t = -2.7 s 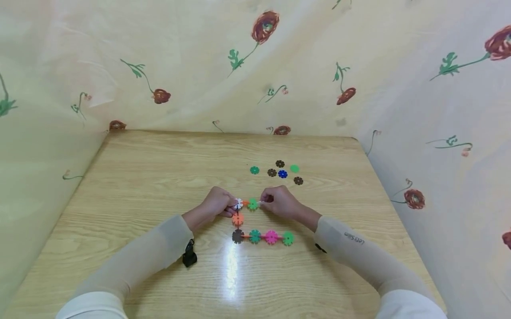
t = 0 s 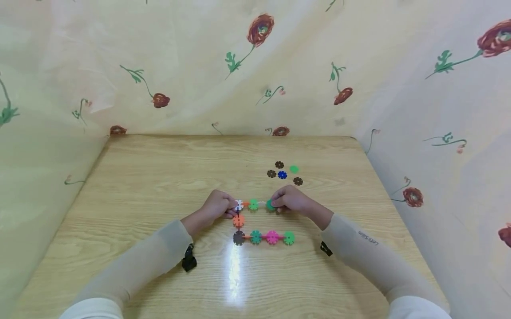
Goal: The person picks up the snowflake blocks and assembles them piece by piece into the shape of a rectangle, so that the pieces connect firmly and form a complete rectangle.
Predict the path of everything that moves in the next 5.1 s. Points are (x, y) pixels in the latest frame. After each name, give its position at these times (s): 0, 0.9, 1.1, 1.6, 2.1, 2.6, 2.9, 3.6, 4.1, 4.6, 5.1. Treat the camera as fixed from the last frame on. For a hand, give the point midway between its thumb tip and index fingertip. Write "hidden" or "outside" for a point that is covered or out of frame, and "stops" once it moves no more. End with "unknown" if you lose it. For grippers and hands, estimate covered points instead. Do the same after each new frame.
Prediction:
blue snowflake block: (282, 175) (282, 175) (282, 175) (282, 175) (282, 175) (279, 179) (282, 200) (280, 204) stops
right hand: (279, 204) (277, 203) (275, 203) (275, 203) (291, 174) (287, 185) (289, 205) (287, 210) (284, 209) (287, 202) (307, 182)

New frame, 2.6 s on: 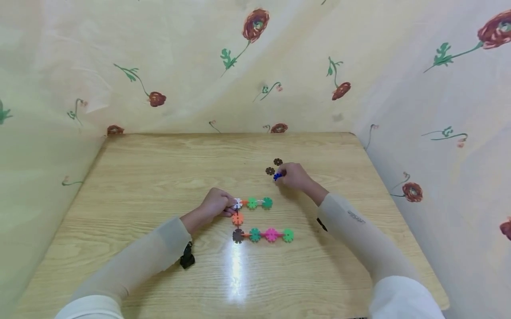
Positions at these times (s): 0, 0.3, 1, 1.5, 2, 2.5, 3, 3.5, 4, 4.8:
blue snowflake block: (277, 176) (280, 198) (278, 202) (276, 202) (275, 202) (275, 200) stops
brown snowflake block: (297, 178) (297, 178) (297, 178) (297, 178) (297, 178) (295, 179) (287, 188) (283, 197) (281, 198) (278, 199)
right hand: (286, 182) (287, 202) (285, 207) (282, 206) (285, 199) (306, 179) (293, 190) (292, 195) (288, 197) (286, 195)

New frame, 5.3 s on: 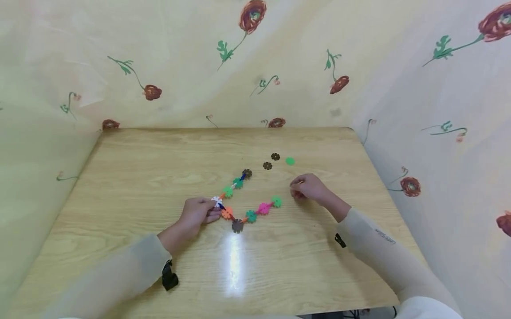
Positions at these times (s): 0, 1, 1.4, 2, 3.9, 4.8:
multicolored snowflake block assembly: (228, 214) (256, 237) (256, 238) (255, 238) stops
white snowflake block: (234, 187) (236, 214) (237, 214) (235, 214) (231, 215) (231, 213)
teal snowflake block: (238, 183) (236, 206) (237, 206) (235, 207) (230, 206) (230, 205)
blue snowflake block: (243, 178) (236, 198) (237, 199) (234, 200) (230, 199) (229, 197)
brown snowflake block: (247, 174) (236, 192) (237, 193) (234, 193) (229, 192) (228, 190)
brown snowflake block: (267, 166) (267, 168) (248, 186) (241, 190) (236, 189) (236, 187)
brown snowflake block: (275, 157) (275, 157) (275, 157) (275, 157) (271, 155) (246, 185)
left hand: (226, 204) (241, 186) (245, 189) (241, 189) (237, 188) (236, 186)
right hand: (298, 187) (275, 169) (256, 185) (250, 191) (276, 158) (253, 183)

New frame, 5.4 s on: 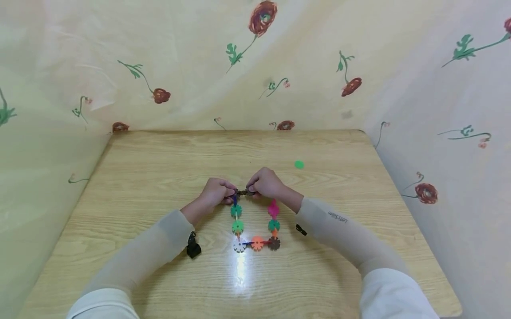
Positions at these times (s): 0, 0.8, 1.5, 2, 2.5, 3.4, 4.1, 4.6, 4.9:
light green snowflake block: (299, 165) (282, 174) (266, 182) (259, 193) (257, 195) (256, 192) (260, 196) stops

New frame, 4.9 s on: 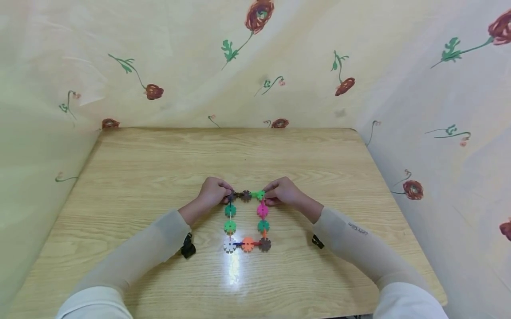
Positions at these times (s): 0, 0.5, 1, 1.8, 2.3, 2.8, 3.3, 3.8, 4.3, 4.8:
multicolored snowflake block assembly: (248, 245) (247, 244) (255, 239) (278, 210) (278, 208) (279, 209) (274, 206) (269, 188) (266, 170) (266, 169)
white snowflake block: (230, 219) (230, 218) (233, 217) (255, 225) (256, 225) (256, 226) (252, 222) (248, 205) (246, 183) (247, 182)
teal snowflake block: (230, 211) (230, 210) (233, 209) (247, 225) (247, 226) (248, 226) (244, 224) (241, 206) (239, 184) (240, 183)
blue snowflake block: (230, 203) (230, 203) (231, 201) (239, 223) (239, 225) (239, 225) (234, 223) (232, 204) (231, 183) (232, 182)
brown snowflake block: (230, 197) (230, 196) (231, 195) (231, 223) (231, 226) (231, 227) (226, 224) (224, 206) (224, 184) (225, 183)
brown snowflake block: (239, 195) (239, 194) (238, 193) (232, 214) (231, 218) (232, 218) (227, 216) (225, 198) (224, 177) (225, 177)
brown snowflake block: (246, 196) (246, 195) (245, 192) (233, 207) (230, 210) (231, 210) (227, 208) (225, 190) (225, 170) (225, 170)
light green snowflake block: (254, 194) (254, 194) (252, 190) (233, 199) (230, 202) (231, 203) (227, 200) (224, 183) (225, 164) (226, 164)
left hand: (240, 192) (239, 191) (238, 192) (238, 218) (232, 214) (236, 205) (233, 205) (231, 187) (231, 168) (231, 168)
right hand: (272, 194) (271, 193) (269, 186) (240, 185) (265, 177) (291, 204) (283, 204) (279, 186) (276, 167) (277, 166)

